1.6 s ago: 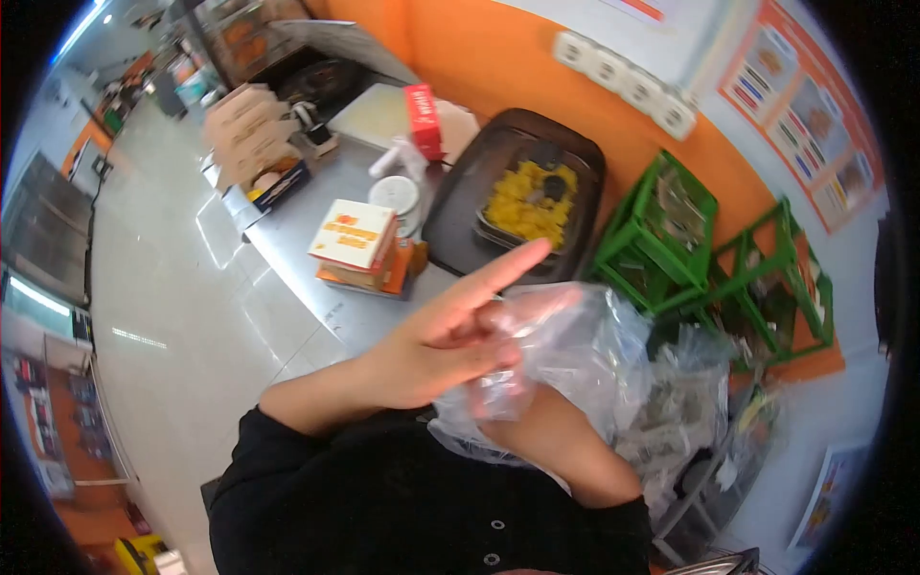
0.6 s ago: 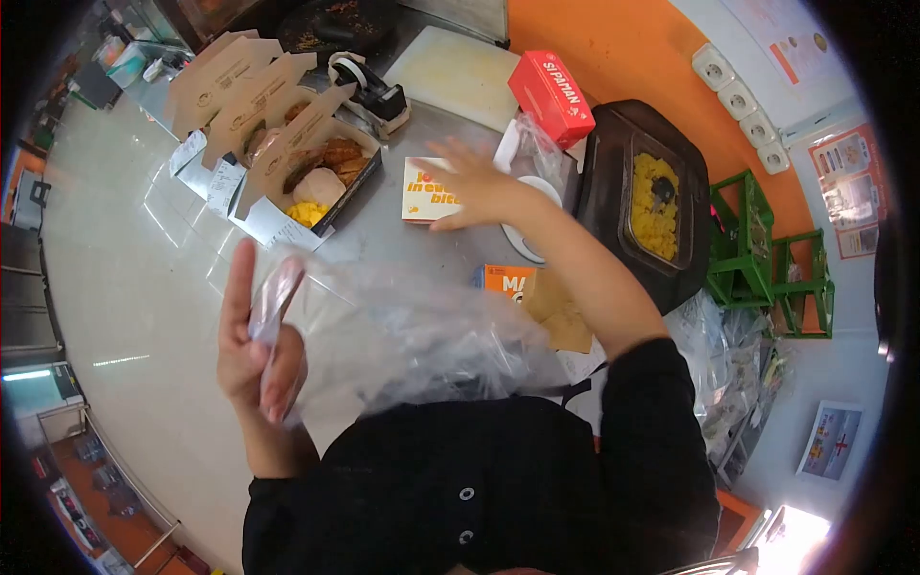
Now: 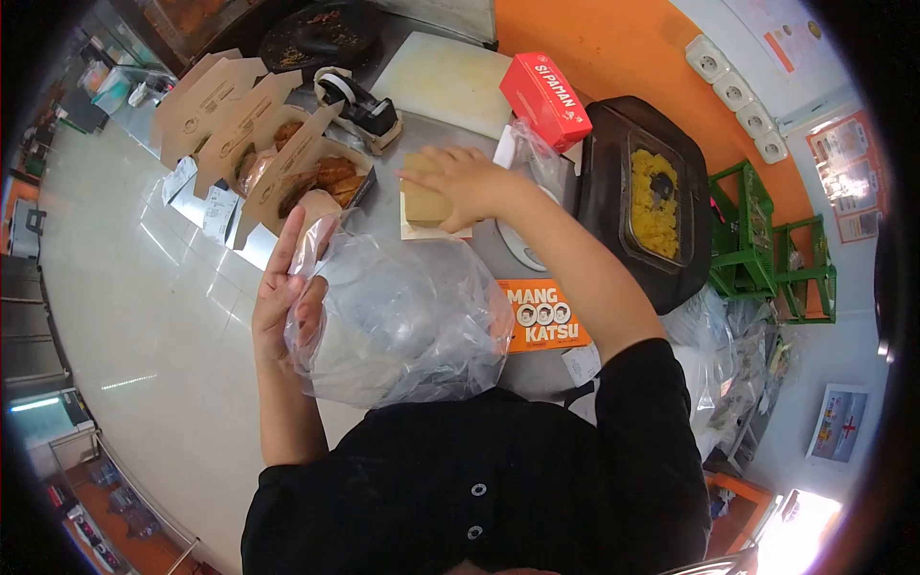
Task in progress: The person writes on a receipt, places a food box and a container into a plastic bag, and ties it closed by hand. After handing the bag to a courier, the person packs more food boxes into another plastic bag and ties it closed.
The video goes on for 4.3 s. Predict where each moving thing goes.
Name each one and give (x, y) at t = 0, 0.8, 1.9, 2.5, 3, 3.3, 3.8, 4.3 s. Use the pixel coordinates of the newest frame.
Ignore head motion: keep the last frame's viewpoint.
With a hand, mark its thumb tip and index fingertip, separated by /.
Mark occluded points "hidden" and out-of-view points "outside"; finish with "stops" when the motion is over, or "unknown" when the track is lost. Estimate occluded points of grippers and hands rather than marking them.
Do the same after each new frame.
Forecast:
clear plastic carrier bag: (402, 319) (404, 313) (420, 348) (396, 346) (375, 361) (374, 356) (350, 357) (449, 392)
white 'joy in every bite' box: (428, 227) (428, 227) (428, 227) (428, 227) (417, 201) (428, 196) (433, 361) (445, 374)
brown paper packet: (428, 190) (411, 199) (436, 198) (440, 350) (404, 398) (394, 411) (421, 425) (452, 440)
orange and blue Mang Katsu box: (543, 315) (576, 242) (431, 336) (401, 343) (405, 344) (407, 343) (385, 350) (419, 372)
left hand: (295, 276)/(296, 211) (330, 253)/(323, 187) (334, 360)/(273, 272) (311, 377)/(264, 290) (303, 383)/(264, 295) (303, 374)/(266, 283) (314, 398)/(270, 297) (374, 361)/(349, 363)
right hand: (456, 224)/(416, 165) (545, 313)/(605, 177) (445, 228)/(403, 169) (459, 374)/(415, 335) (433, 242)/(400, 188) (449, 219)/(425, 170) (475, 402)/(418, 333) (571, 387)/(576, 392)

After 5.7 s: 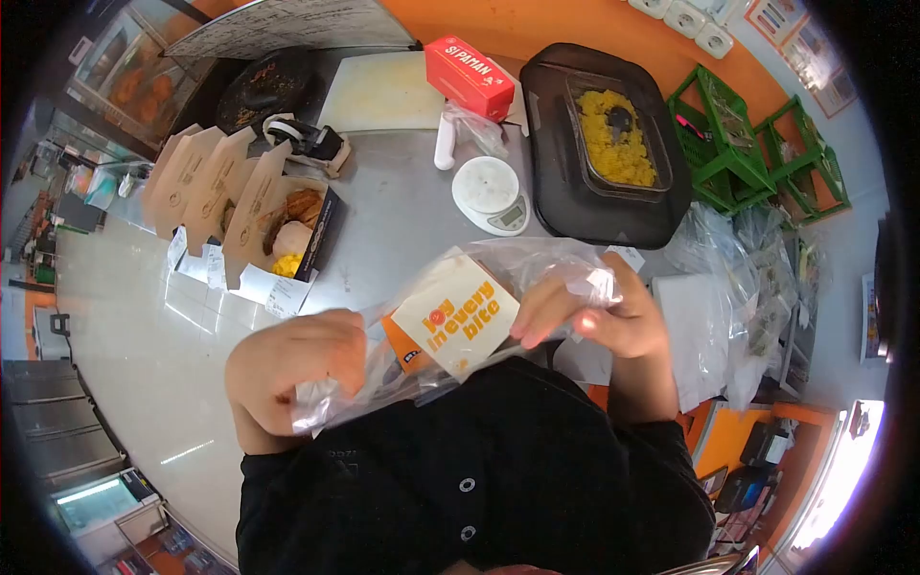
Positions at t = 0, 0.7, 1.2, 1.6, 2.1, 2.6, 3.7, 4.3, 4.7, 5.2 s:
clear plastic carrier bag: (467, 319) (428, 313) (348, 350) (379, 337) (490, 346) (473, 323) (482, 329) (550, 449) (666, 446) (712, 549)
white 'joy in every bite' box: (456, 313) (416, 320) (358, 354) (399, 351) (441, 314) (468, 289) hidden (523, 469) (673, 451) (718, 559)
brown paper packet: hidden hidden hidden hidden hidden (508, 289) hidden (565, 455) (646, 472) (651, 440)
orange and blue Mang Katsu box: (407, 345) (366, 338) (332, 379) (359, 363) hidden hidden hidden (595, 442) (667, 458) (708, 552)
orange sauce sachets: hidden hidden (360, 276) (396, 276) hidden hidden hidden hidden (671, 467) hidden
left hand: (348, 398)/(354, 397) (351, 401)/(326, 343) (353, 372)/(274, 279) (356, 311)/(293, 267) (482, 325)/(498, 282) (419, 363)/(468, 274) (473, 341)/(474, 314) (545, 553)/(511, 543) (701, 436)/(670, 434) outside
right hand: (562, 336)/(538, 335) (624, 230)/(623, 224) (358, 255)/(355, 245) (431, 272)/(433, 256) (533, 355)/(508, 291) (435, 360)/(414, 333) (517, 341)/(518, 286) (556, 370)/(495, 363) (649, 469)/(670, 414) (697, 499)/(708, 500)

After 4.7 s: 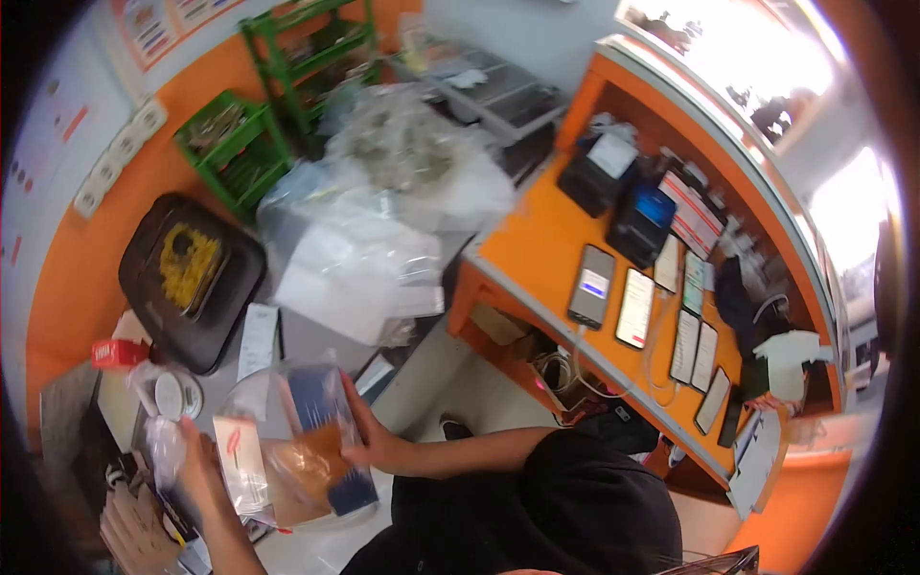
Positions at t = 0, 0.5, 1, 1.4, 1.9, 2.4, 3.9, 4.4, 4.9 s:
clear plastic carrier bag: (287, 443) (513, 472) (335, 494) (175, 444) (182, 440) (200, 446) (180, 458) (165, 465) (178, 475)
white 'joy in every bite' box: (241, 463) (493, 493) (331, 504) (164, 451) (173, 445) (191, 454) (177, 454) (166, 465) (171, 462)
brown paper packet: (295, 482) (248, 463) (207, 442) (178, 426) (185, 416) (200, 421) hidden hidden hidden
orange and blue Mang Katsu box: (333, 436) (550, 445) (397, 462) (198, 418) hidden hidden hidden hidden hidden
pale zip tie: hidden hidden hidden hidden hidden (294, 155) (180, 433) (180, 463) (178, 459)
left hand: (216, 439)/(213, 461) outside/(430, 573) outside/(290, 565) (165, 475)/(161, 486) (179, 458)/(171, 473) (206, 470)/(191, 475) (186, 482)/(173, 462) (165, 465)/(161, 454) (183, 487)/(171, 469)
right hand: (343, 456)/(338, 380) (591, 314)/(606, 293) (354, 399)/(339, 384) (312, 393)/(290, 381) (315, 234)/(303, 233) (296, 160)/(299, 158) (188, 426)/(180, 418) (186, 462)/(179, 452) (183, 453)/(182, 449)

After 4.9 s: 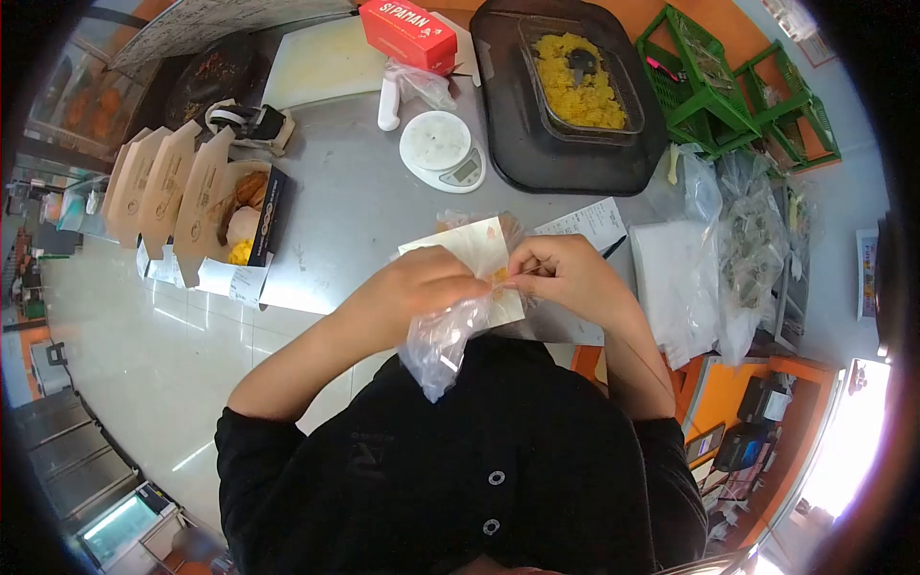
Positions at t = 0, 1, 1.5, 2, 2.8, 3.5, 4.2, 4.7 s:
clear plastic carrier bag: (457, 287) (460, 281) (476, 268) (461, 252) (464, 287) (471, 278) stops
white 'joy in every bite' box: (467, 266) (453, 264) (459, 260) (452, 241) (462, 264) (469, 271) stops
pale zip tie: (500, 285) (467, 285) (467, 283) (474, 270) (494, 272) (785, 264) hidden hidden
left hand: (462, 314)/(484, 290) (453, 302)/(442, 258) (454, 301)/(446, 257) (464, 291)/(474, 259) (423, 264)/(429, 252) (433, 221)/(444, 213) (439, 188)/(450, 180) (450, 262)/(477, 209)
right hand: (509, 284)/(510, 277) (491, 311)/(484, 276) (488, 306)/(478, 271) (483, 280)/(498, 263) (500, 269)/(508, 263) (770, 266)/(773, 264) (674, 177)/(676, 176) (705, 189)/(704, 174)

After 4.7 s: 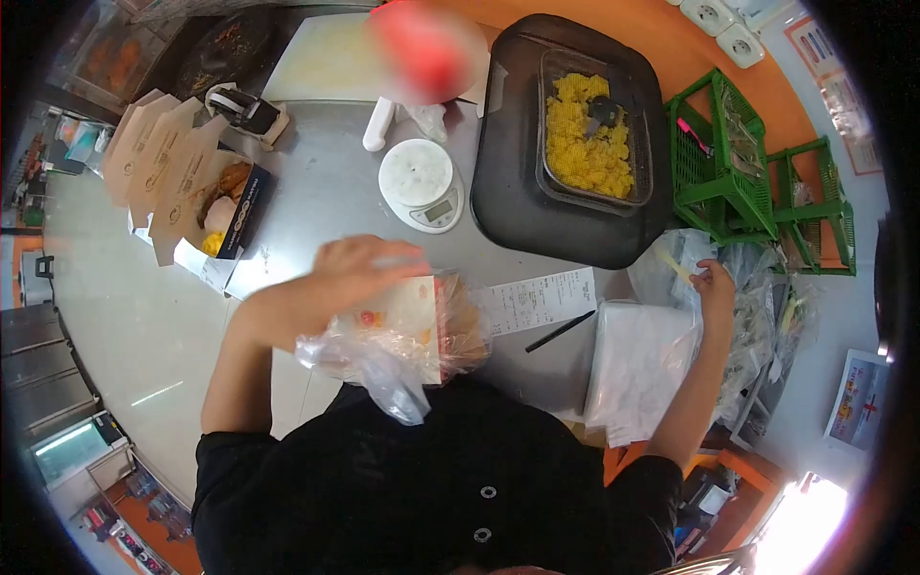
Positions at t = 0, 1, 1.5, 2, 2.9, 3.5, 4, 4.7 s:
clear plastic carrier bag: (402, 333) (422, 339) (385, 336) (382, 332) (403, 326) (395, 327) (396, 317) (408, 331)
white 'joy in every bite' box: (395, 328) (419, 319) (374, 355) (366, 313) (384, 303) (377, 306) (381, 298) (409, 300)
pale zip tie: (687, 273) (543, 385) (404, 358) (387, 352) (405, 347) (400, 346) (405, 333) (432, 336)
left hand: (375, 327)/(411, 281) (396, 354)/(412, 328) (386, 371)/(390, 331) (358, 366)/(386, 376) (385, 351)/(400, 335) (382, 353)/(389, 336) (391, 342)/(395, 326) (384, 363)/(412, 339)
right hand: (696, 281)/(700, 265) (588, 388)/(588, 389) (411, 356)/(417, 350) (394, 352)/(395, 344) (397, 358)/(410, 347) (405, 355)/(410, 342) (410, 346)/(410, 332) (441, 335)/(446, 328)

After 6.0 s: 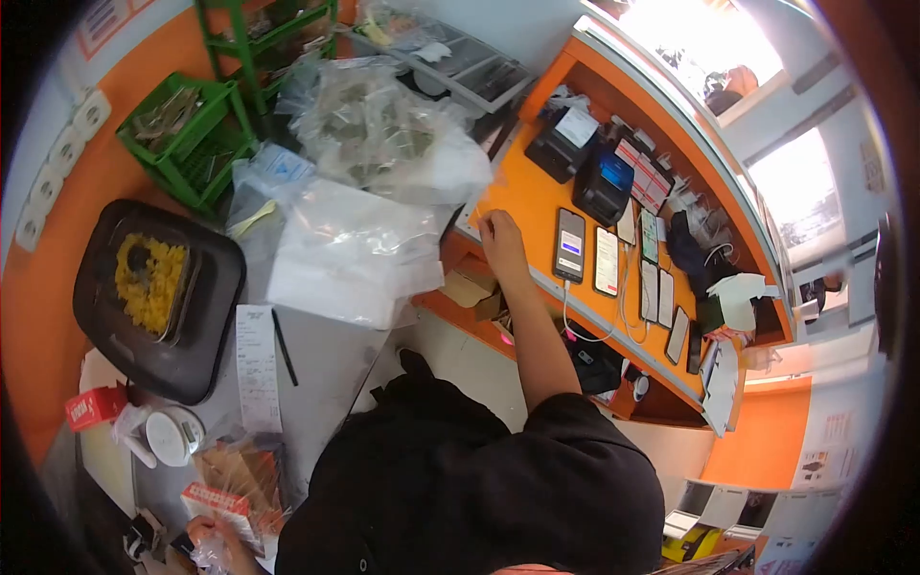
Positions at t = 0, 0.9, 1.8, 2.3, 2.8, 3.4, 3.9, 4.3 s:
clear plastic carrier bag: (234, 496) (239, 504) (213, 534) (211, 521) (207, 515) stops
white 'joy in every bite' box: (220, 515) (224, 519) (207, 533) (206, 522) (202, 517) stops
left hand: (219, 509)/(207, 508) (213, 514)/(198, 509) (234, 544)/(213, 538) (234, 549)/(217, 539) (220, 533)/(208, 525) (225, 530)/(205, 525) (224, 540)/(213, 532) (226, 530)/(212, 524)
right hand: (483, 225)/(484, 225) (577, 246)/(577, 246) (230, 512)/(211, 517) (231, 518)/(215, 520) (229, 519)/(213, 517) (231, 519)/(214, 516) stops

